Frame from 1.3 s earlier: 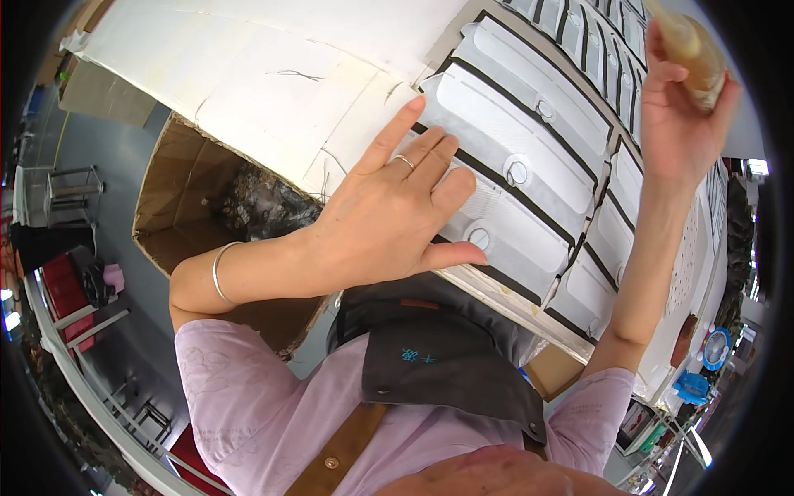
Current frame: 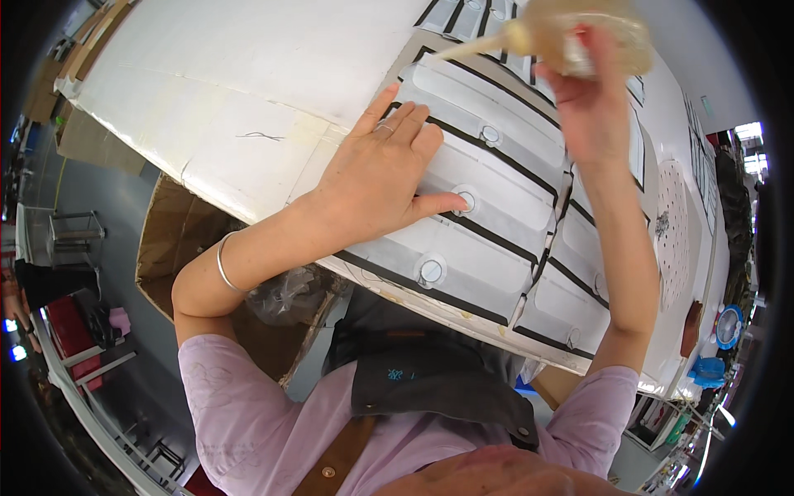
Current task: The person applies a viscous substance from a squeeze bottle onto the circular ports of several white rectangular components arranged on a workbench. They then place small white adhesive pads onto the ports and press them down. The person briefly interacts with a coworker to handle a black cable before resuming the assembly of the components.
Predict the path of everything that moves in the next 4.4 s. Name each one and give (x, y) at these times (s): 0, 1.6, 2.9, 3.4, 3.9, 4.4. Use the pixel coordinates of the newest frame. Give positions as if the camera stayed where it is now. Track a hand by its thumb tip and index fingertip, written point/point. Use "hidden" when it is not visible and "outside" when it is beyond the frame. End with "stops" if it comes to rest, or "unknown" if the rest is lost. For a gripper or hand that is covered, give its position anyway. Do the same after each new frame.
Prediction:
amber glue squeeze bottle: (581, 37) (653, 355) (668, 319) (716, 333) (684, 261) (682, 268)
left hand: (454, 203)/(426, 140) (558, 389)/(592, 349) (589, 343)/(611, 303) (590, 342)/(613, 303) (619, 286)/(630, 254) (615, 289)/(628, 254)
right hand: (610, 46)/(582, 24) (646, 375)/(657, 320) (669, 327)/(669, 307) (714, 341)/(722, 319) (689, 262)/(688, 247) (685, 273)/(684, 256)

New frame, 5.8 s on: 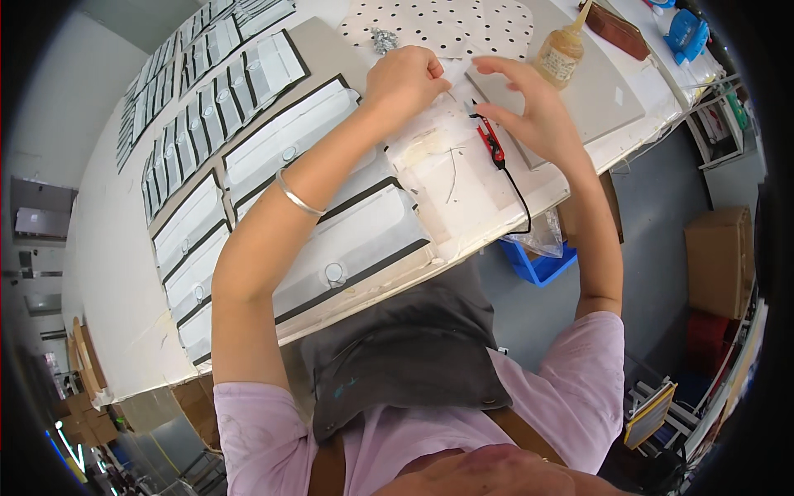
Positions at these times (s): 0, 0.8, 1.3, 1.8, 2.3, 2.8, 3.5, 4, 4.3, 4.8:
small white adhesive strip: hidden hidden hidden hidden hidden (253, 307) (264, 320) (273, 307) (277, 292) (269, 299)
small white adhesive strip: hidden (223, 336) (303, 360) (312, 345) (308, 347) (240, 307) (250, 334) (302, 365) (305, 363) (296, 363)
left hand: (446, 88)/(431, 82) (222, 336)/(214, 330) (289, 358)/(281, 358) (298, 344)/(288, 346) (292, 344)/(282, 344) (255, 322)/(239, 313) (247, 338)/(242, 333) (287, 363)/(284, 358) (291, 362)/(288, 356) (286, 363)/(280, 358)
right hand: (483, 107)/(479, 64) (275, 282)/(290, 275) (277, 282)/(287, 276) (278, 279)/(288, 274) (295, 275)/(271, 276) (250, 324)/(250, 305) (254, 308)/(258, 299) (262, 299)/(264, 285) (256, 279)/(243, 273) (291, 289)/(266, 286)

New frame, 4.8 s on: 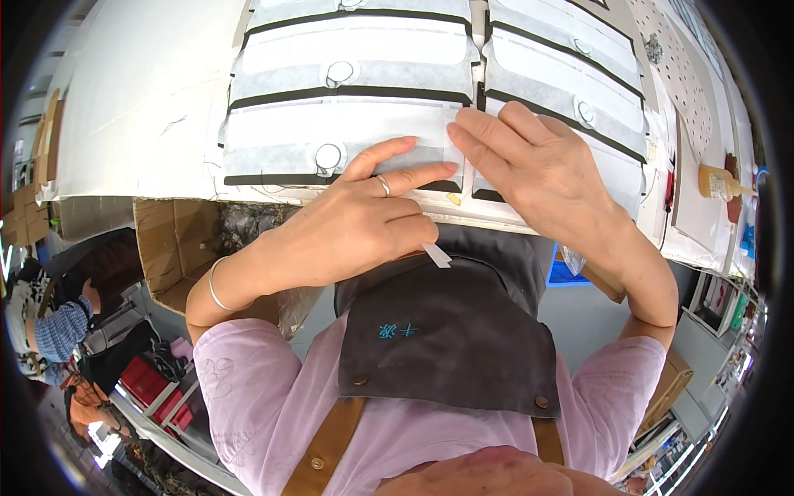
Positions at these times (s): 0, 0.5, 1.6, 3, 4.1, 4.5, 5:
small white adhesive strip: hidden (474, 157) (494, 66) hidden hidden hidden (495, 68)
small white adhesive strip: (438, 255) (449, 152) hidden hidden hidden (449, 33) (491, 10)
left hand: (416, 246)/(416, 236) (450, 183)/(429, 174) (483, 162)/(465, 146) (439, 147)/(424, 133) (451, 162)/(432, 152) (441, 46)/(429, 60) (482, 29)/(462, 39)
right hand: (500, 163)/(475, 136) (476, 176)/(487, 158) (494, 58)/(506, 61) (463, 59)/(481, 56) (494, 63)/(476, 48) (506, 76)/(480, 58) (504, 20)/(500, 27)

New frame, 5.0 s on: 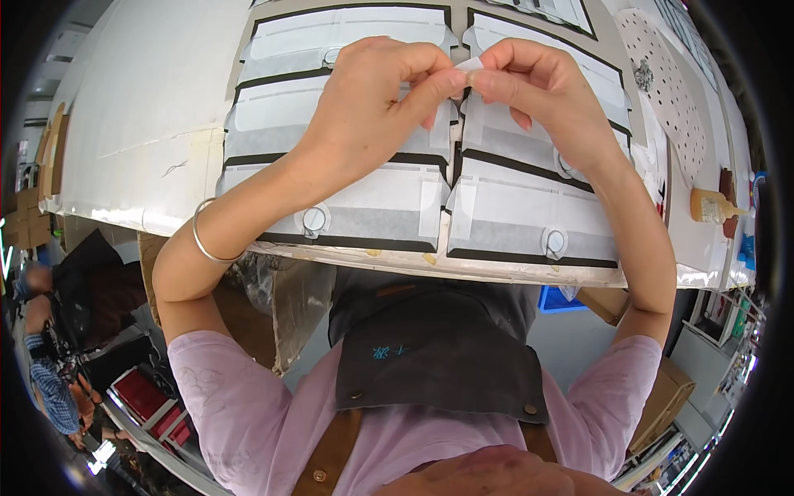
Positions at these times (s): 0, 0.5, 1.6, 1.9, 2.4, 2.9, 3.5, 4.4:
small white adhesive strip: (468, 67) (480, 53) (477, 47) (482, 48) hidden hidden hidden hidden
small white adhesive strip: hidden hidden hidden hidden hidden hidden (652, 169) (461, 95)
left hand: (459, 87)/(441, 95) (423, 159)/(428, 112) (480, 116)/(472, 61) (479, 98)/(482, 50) (507, 101)/(514, 53) (509, 166)/(529, 116) (590, 170)/(606, 129) (442, 106)/(437, 105)
right hand: (481, 76)/(479, 82) (494, 43)/(506, 46) (504, 46)/(493, 40) (595, 49)/(581, 25) (659, 175)/(660, 167) (635, 135)/(644, 140) (653, 168)/(659, 166) (476, 110)/(485, 94)

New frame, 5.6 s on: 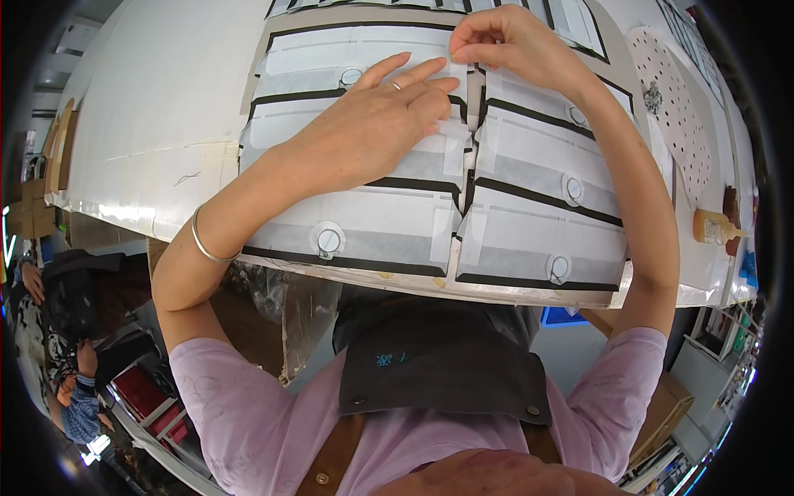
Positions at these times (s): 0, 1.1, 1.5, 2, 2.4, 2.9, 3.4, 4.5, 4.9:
small white adhesive strip: hidden (356, 125) (271, 210) (271, 244) (259, 241) (255, 215) (257, 200) (253, 210) (253, 210)
left hand: (428, 125)/(426, 117) (340, 160)/(332, 156) (274, 238)/(273, 236) (275, 259)/(268, 257) (254, 251)/(257, 248) (272, 270)/(261, 271) (275, 258)/(268, 264) (254, 238)/(244, 241) (265, 218)/(256, 216)
right hand: (461, 58)/(462, 55) (410, 147)/(386, 110) (280, 212)/(283, 204) (278, 246)/(285, 241) (266, 232)/(276, 229) (259, 209)/(278, 195) (267, 194)/(269, 171) (260, 202)/(239, 195) (285, 193)/(294, 185)

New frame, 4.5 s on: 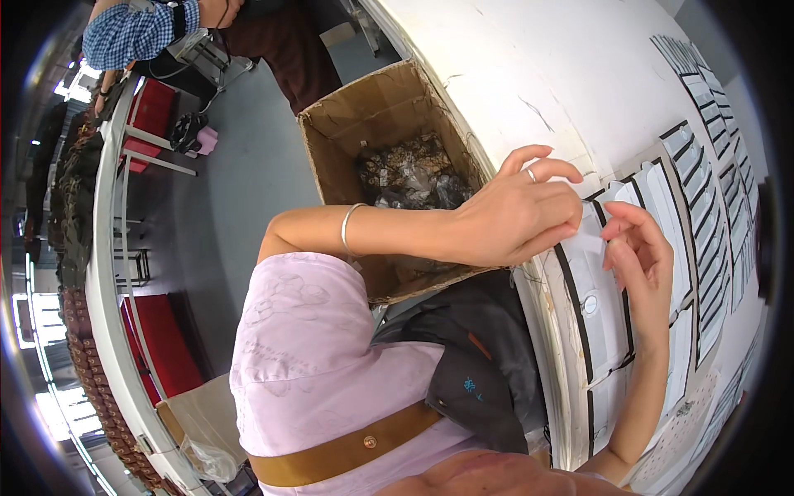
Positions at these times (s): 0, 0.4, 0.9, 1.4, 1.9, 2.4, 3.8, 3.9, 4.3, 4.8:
small white adhesive strip: hidden (593, 254) (602, 197) (600, 196) (603, 193) (598, 191) hidden hidden hidden hidden
left hand: (566, 239)/(561, 231) (584, 242)/(587, 236) (595, 170)/(599, 152) (602, 198)/(605, 161) (599, 199)/(605, 157) (612, 191)/(607, 150) (617, 346)/(670, 331) (620, 366)/(667, 350) (625, 401)/(658, 386) (641, 441)/(658, 410)
right hand: (608, 244)/(604, 219) (604, 251)/(610, 255) (611, 196)/(618, 204) (608, 193)/(615, 199) (626, 220)/(618, 198) (672, 274)/(670, 257) (645, 446)/(649, 442) (648, 445)/(650, 441) (677, 436)/(678, 431) (669, 412)/(668, 409)

